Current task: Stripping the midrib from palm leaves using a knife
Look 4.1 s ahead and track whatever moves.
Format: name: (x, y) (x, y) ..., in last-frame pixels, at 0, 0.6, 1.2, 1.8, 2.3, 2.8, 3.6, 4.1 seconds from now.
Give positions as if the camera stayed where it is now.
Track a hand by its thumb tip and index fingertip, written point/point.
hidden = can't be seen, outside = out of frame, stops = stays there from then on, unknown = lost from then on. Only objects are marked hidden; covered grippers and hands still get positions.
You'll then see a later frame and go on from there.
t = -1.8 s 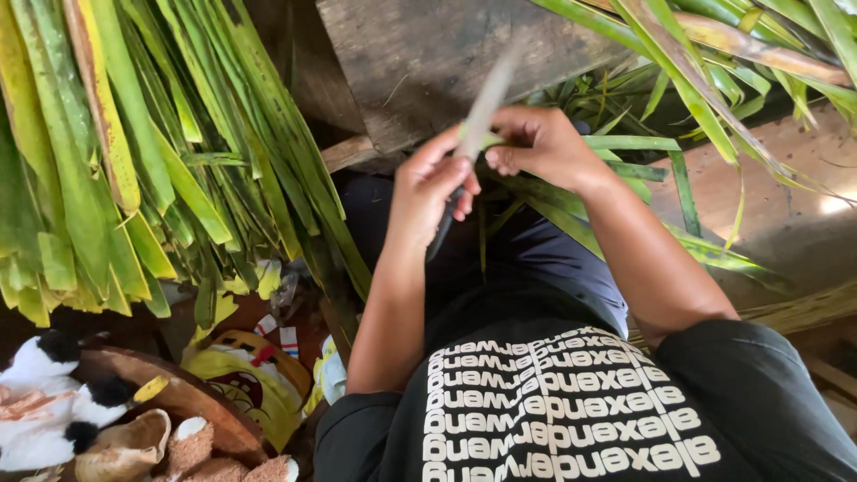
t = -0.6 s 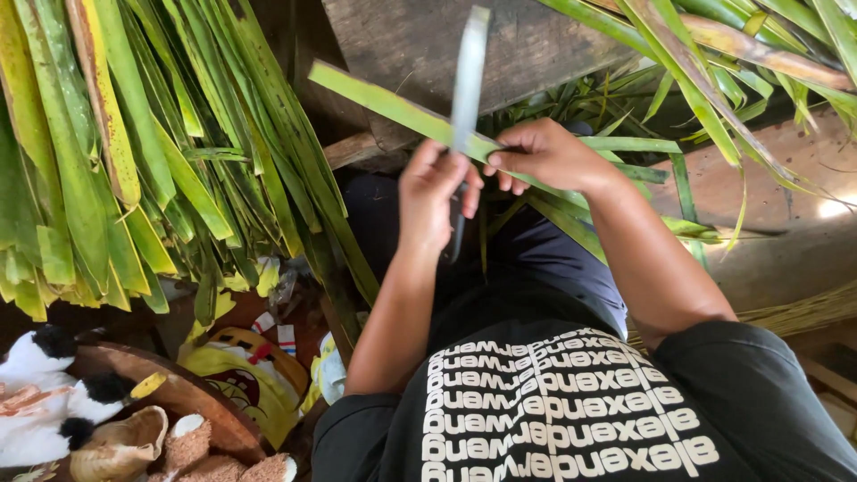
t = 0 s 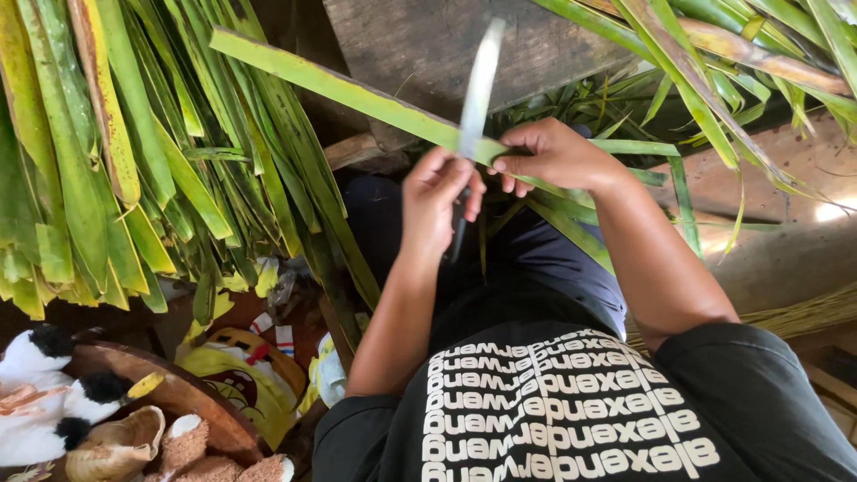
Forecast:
black-handled knife: (470, 141) (433, 131) (463, 137) (476, 143) (481, 147) (477, 141) (470, 131) (444, 108)
green palm leaf with thin midrib: (462, 141) (436, 135) (433, 124) (449, 120) (468, 112) stops
left hand: (466, 164)/(468, 149) (440, 155)/(440, 144) (458, 158)/(456, 133) (474, 161)/(473, 136) (478, 165)/(463, 121) (472, 157)/(464, 125) (472, 149)/(462, 117) (445, 126)/(431, 98)
right hand: (501, 168)/(506, 176) (507, 171)/(513, 178) (495, 163)/(502, 171) (489, 153)/(491, 164) (502, 133)/(511, 140) (504, 132)/(492, 127) (507, 134)/(484, 118) (516, 142)/(495, 129)

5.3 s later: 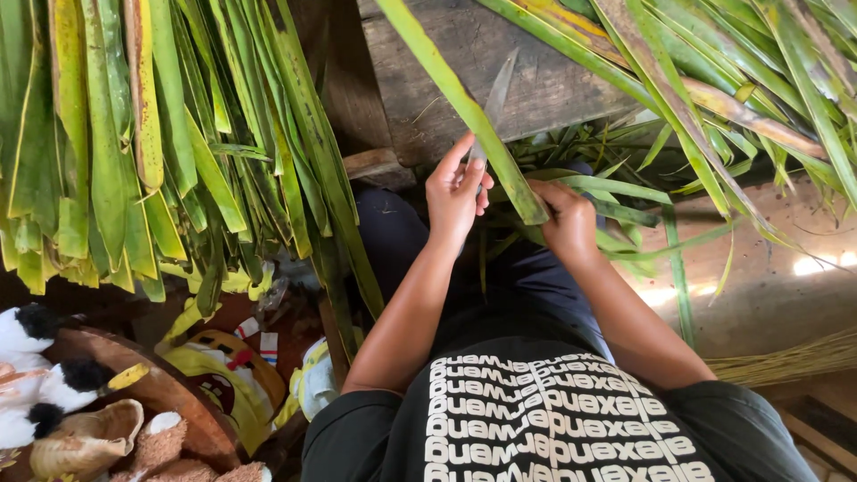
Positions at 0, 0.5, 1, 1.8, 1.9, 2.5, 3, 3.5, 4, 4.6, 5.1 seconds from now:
black-handled knife: (481, 142) (502, 153) (481, 142) (478, 146) (472, 141) (490, 152) (469, 140) (468, 140) (476, 141) (459, 133) (436, 115)
green palm leaf with thin midrib: (493, 151) (507, 145) (491, 145) (489, 145) (486, 148) (495, 157) (491, 166) (492, 175) (497, 180) (486, 169) (503, 159)
left hand: (480, 163)/(469, 136) (500, 175)/(495, 143) (483, 163)/(473, 136) (479, 164)/(470, 138) (473, 161)/(462, 136) (488, 170)/(481, 145) (470, 161)/(460, 137) (470, 159)/(462, 135) (474, 162)/(466, 136) (460, 153)/(454, 125) (442, 145)/(432, 116)
right hand: (531, 208)/(525, 182) (506, 176)/(503, 180) (514, 181)/(510, 170) (516, 184)/(508, 173) (516, 187)/(513, 177) (513, 169)/(505, 170) (510, 172)/(502, 164) (498, 168)/(493, 168) (486, 162)/(482, 156) (499, 176)/(488, 159) (532, 177)/(518, 163)

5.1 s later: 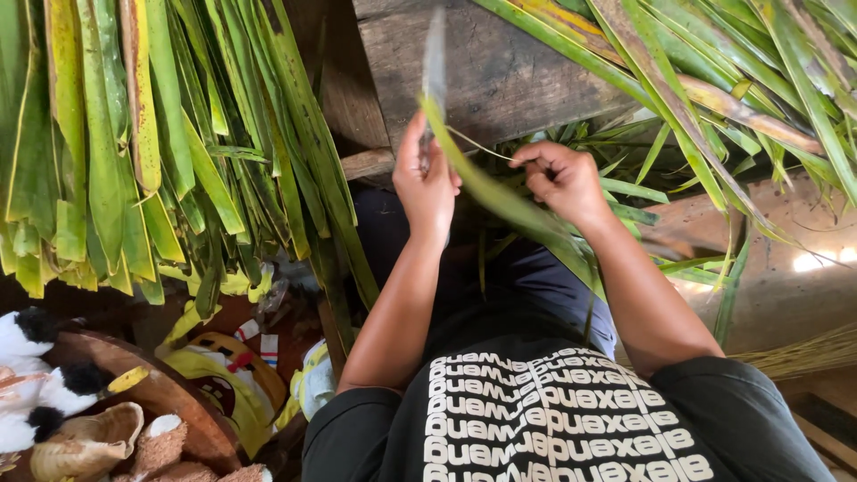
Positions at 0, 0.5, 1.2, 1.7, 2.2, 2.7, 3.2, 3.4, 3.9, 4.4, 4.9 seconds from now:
black-handled knife: (433, 114) (495, 153) (514, 163) (492, 152) (447, 134) (449, 133) (447, 134) (482, 153) (502, 174) stops
green palm leaf with thin midrib: (499, 157) (512, 148) (501, 156) (504, 163) (483, 166) (478, 157) (473, 151) (473, 139) (473, 129) (483, 138) (479, 145)
left hand: (439, 144)/(428, 114) (484, 163)/(456, 118) (511, 177)/(506, 143) (491, 169)/(488, 139) (449, 152)/(441, 123) (453, 152)/(449, 129) (453, 155)/(452, 137) (473, 166)/(473, 152) (492, 181)/(493, 156) (503, 192)/(501, 155) (499, 179)/(501, 154)
right hand: (530, 174)/(515, 161) (517, 149)/(510, 143) (525, 173)/(517, 171) (518, 174)/(513, 173) (511, 193)/(513, 153) (519, 202)/(521, 183) (517, 196)/(519, 198) (515, 189)/(519, 197) (518, 178)/(517, 185) (519, 174)/(518, 163) (518, 163)/(525, 166)

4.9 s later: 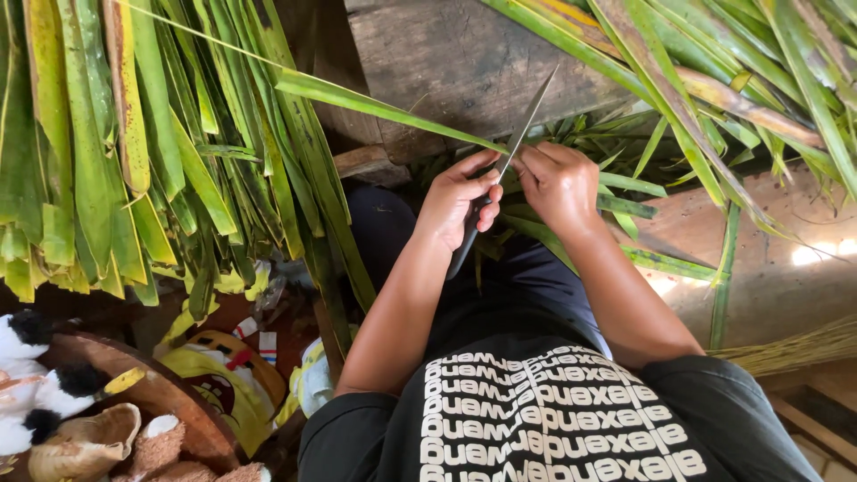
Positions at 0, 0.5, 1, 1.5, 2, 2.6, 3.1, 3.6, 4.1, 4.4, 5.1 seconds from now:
black-handled knife: (501, 169) (502, 163) (497, 161) (495, 161) (495, 152) (476, 139) (466, 121) (476, 139) (478, 144) (459, 125) (443, 124)
green palm leaf with thin midrib: (475, 141) (476, 139) (478, 133) (481, 132) (486, 131) (480, 143) (472, 158) (469, 158) (471, 147) (468, 155) (461, 155)
left hand: (496, 175)/(498, 149) (496, 170)/(497, 153) (496, 173)/(492, 154) (495, 168)/(490, 146) (490, 169)/(484, 149) (476, 151)/(470, 133) (463, 143)/(461, 119) (471, 155)/(477, 140) (476, 155)/(474, 128) (455, 141)/(454, 117) (444, 141)/(433, 112)
right hand: (515, 158)/(522, 161) (522, 173)/(521, 157) (517, 181)/(513, 157) (514, 183)/(512, 158) (511, 178)/(510, 166) (511, 184)/(506, 168) (530, 169)/(500, 162) (475, 170)/(475, 158) (489, 168)/(484, 161) (498, 184)/(490, 177) (486, 180)/(477, 167)

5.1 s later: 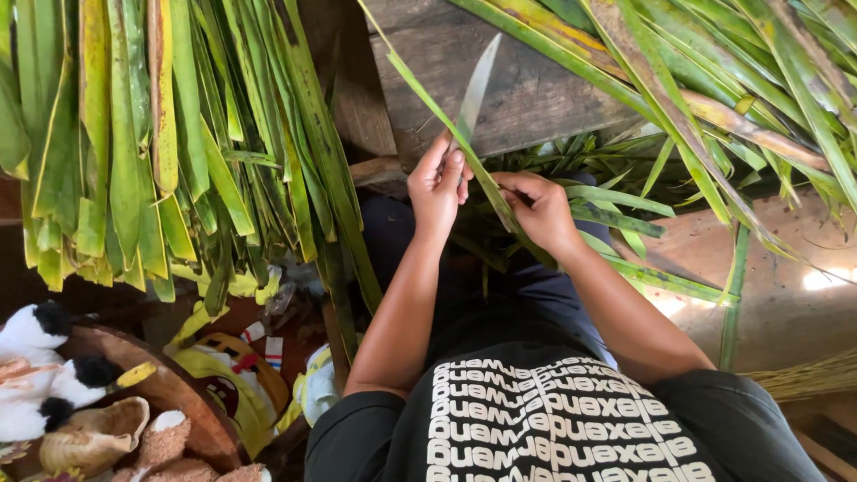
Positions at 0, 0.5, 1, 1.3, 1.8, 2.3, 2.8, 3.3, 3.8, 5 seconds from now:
black-handled knife: (459, 138) (485, 154) (467, 139) (482, 149) (448, 129) (457, 132) (496, 158) (451, 132) (499, 187) (491, 160)
green palm leaf with thin midrib: (475, 167) (486, 160) (481, 159) (487, 157) (482, 146) (477, 161) (490, 158) (476, 169) (498, 148) (491, 141)
left hand: (459, 154)/(450, 126) (483, 167)/(474, 137) (466, 156)/(457, 127) (482, 161)/(473, 134) (450, 147)/(436, 116) (456, 150)/(448, 119) (487, 171)/(486, 148) (449, 152)/(443, 126) (497, 192)/(492, 147) (495, 166)/(486, 127)
right hand: (499, 193)/(490, 179) (497, 180)/(488, 167) (502, 179)/(495, 172) (497, 162)/(488, 155) (510, 172)/(503, 164) (507, 193)/(501, 184) (511, 184)/(503, 188) (505, 203)/(500, 204) (507, 173)/(508, 177) (515, 172)/(515, 158)

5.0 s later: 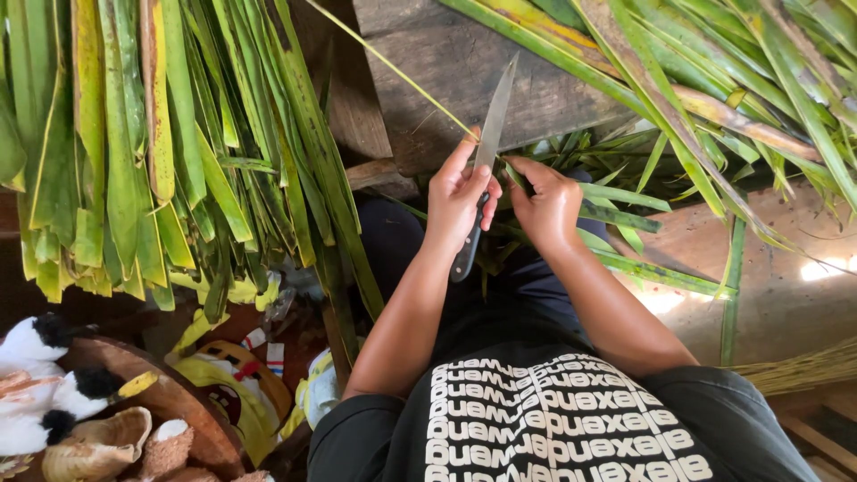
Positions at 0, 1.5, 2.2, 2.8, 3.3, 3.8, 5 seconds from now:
black-handled knife: (483, 163) (473, 161) (494, 183) (485, 177) (472, 162) (486, 180) (458, 158)
green palm leaf with thin midrib: (482, 145) (487, 154) (494, 147) (486, 148) (488, 162) (483, 151) (477, 167)
left hand: (487, 169)/(477, 131) (473, 165)/(461, 132) (490, 188)/(486, 146) (484, 186)/(484, 144) (474, 173)/(463, 135) (486, 187)/(477, 144) (461, 169)/(449, 132)
right hand: (507, 175)/(507, 161) (514, 182)/(505, 168) (514, 173)/(508, 163) (513, 182)/(506, 172) (513, 192)/(504, 182) (506, 177)/(494, 171) (507, 199)/(494, 198)

